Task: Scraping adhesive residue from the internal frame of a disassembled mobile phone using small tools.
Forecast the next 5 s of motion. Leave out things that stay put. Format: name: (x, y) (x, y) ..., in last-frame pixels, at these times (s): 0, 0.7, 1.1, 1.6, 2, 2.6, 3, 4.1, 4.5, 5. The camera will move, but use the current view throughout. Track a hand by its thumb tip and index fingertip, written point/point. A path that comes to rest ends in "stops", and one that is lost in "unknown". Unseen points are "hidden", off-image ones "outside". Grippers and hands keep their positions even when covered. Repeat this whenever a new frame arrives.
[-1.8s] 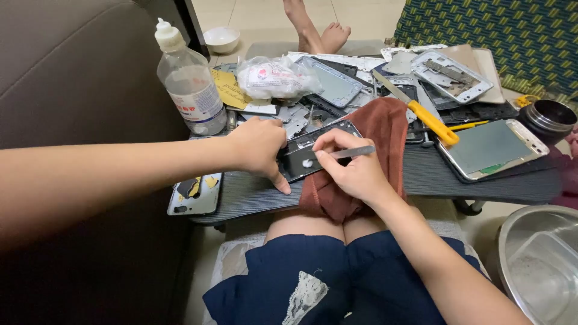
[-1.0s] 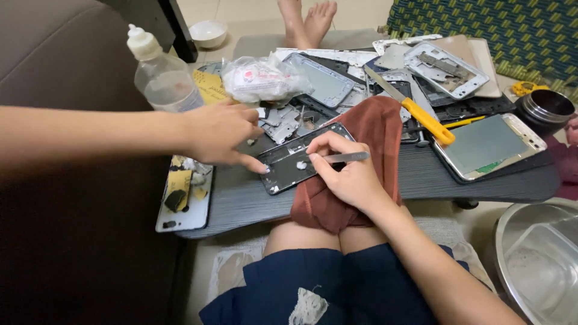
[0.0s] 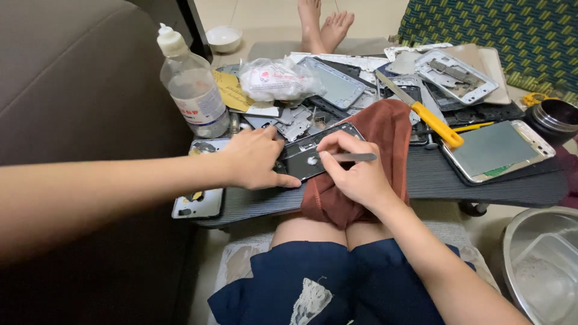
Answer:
small white cotton wad: (312, 161) (307, 168) (305, 174) (310, 163) (301, 175) (303, 173) (301, 169) (302, 166) stops
left hand: (299, 185)/(273, 153) (300, 191)/(273, 157) (300, 190)/(274, 156) (290, 196)/(267, 159) stops
right hand: (323, 154)/(316, 151) (319, 161)/(313, 156) (318, 164)/(311, 161) (324, 155)/(318, 150) (314, 168)/(308, 164) (316, 166)/(310, 161) (313, 164)/(307, 161) (314, 161)/(306, 157) (316, 162)/(311, 159) (316, 160)/(311, 158)

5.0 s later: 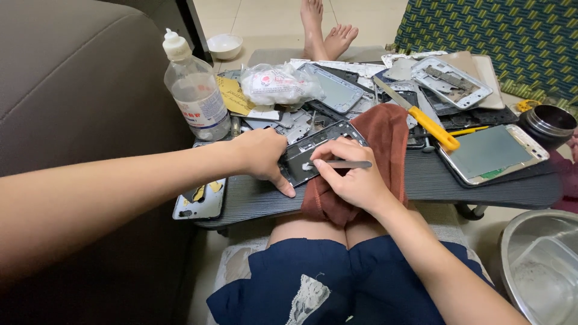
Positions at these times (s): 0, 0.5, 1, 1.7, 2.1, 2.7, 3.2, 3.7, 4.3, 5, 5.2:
small white cotton wad: (307, 166) (308, 163) (310, 166) (310, 166) (312, 163) (312, 163) (315, 160) (317, 158) (319, 156) stops
right hand: (318, 162)/(313, 159) (320, 160)/(314, 158) (320, 161)/(314, 160) (321, 160)/(315, 160) (322, 158)/(316, 157) (322, 158)/(317, 158) (325, 156)/(321, 156) (327, 154)/(323, 154) stops

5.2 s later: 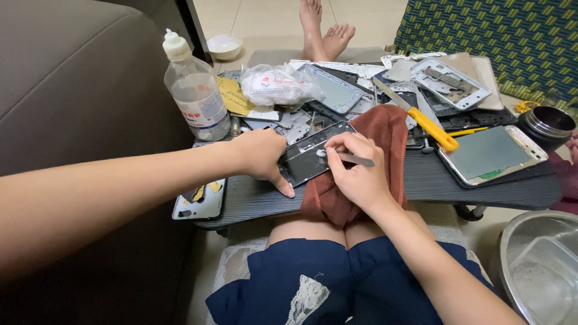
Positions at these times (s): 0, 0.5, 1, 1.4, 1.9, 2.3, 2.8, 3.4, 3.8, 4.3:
metal tweezers: (352, 159) (352, 158) (354, 158) (354, 159) (351, 159) (341, 168) (342, 167) (348, 164) stops
small white cotton wad: (321, 153) (322, 152) (324, 151) (324, 153) (322, 152) (305, 167) (303, 170) (311, 164) stops
right hand: (330, 151)/(326, 150) (328, 150)/(325, 150) (332, 150)/(328, 149) (333, 151)/(329, 150) (331, 150)/(326, 150) (316, 164)/(311, 162) (314, 165)/(309, 163) (322, 160)/(317, 160) stops

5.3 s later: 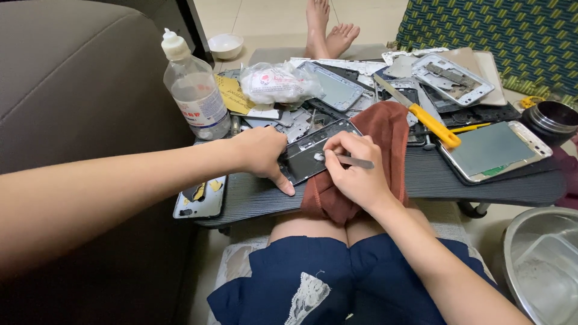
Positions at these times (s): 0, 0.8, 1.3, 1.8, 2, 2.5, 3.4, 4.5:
metal tweezers: (350, 161) (348, 162) (341, 168) (340, 165) stops
small white cotton wad: (319, 157) (316, 154) (304, 165) (306, 158) (310, 157) stops
right hand: (329, 152)/(324, 155) (326, 153)/(321, 152) (315, 161)/(310, 161) (316, 157)/(311, 157) (319, 156)/(314, 155) stops

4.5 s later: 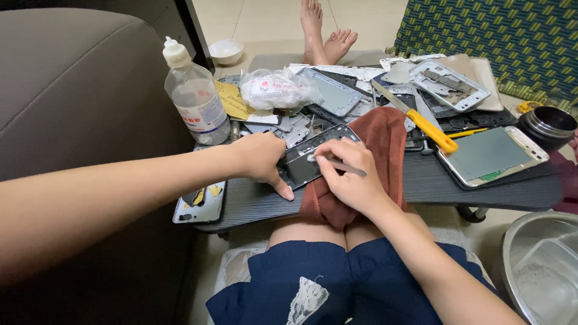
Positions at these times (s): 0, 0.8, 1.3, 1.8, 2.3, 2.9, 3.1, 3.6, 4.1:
metal tweezers: (343, 167) (325, 163) (323, 167) (319, 168) (318, 171) (324, 167) (328, 163) (332, 160) (335, 162)
small white cotton wad: (311, 158) (293, 163) (287, 170) (284, 170) (284, 169) (292, 162) (299, 156) (302, 154) (310, 154)
right hand: (321, 157)/(315, 158) (305, 160)/(296, 161) (299, 166)/(292, 166) (294, 167)/(289, 167) (293, 169)/(289, 169) (303, 162)/(295, 161) (309, 155)/(301, 155) (313, 154)/(307, 153) (317, 153)/(313, 154)

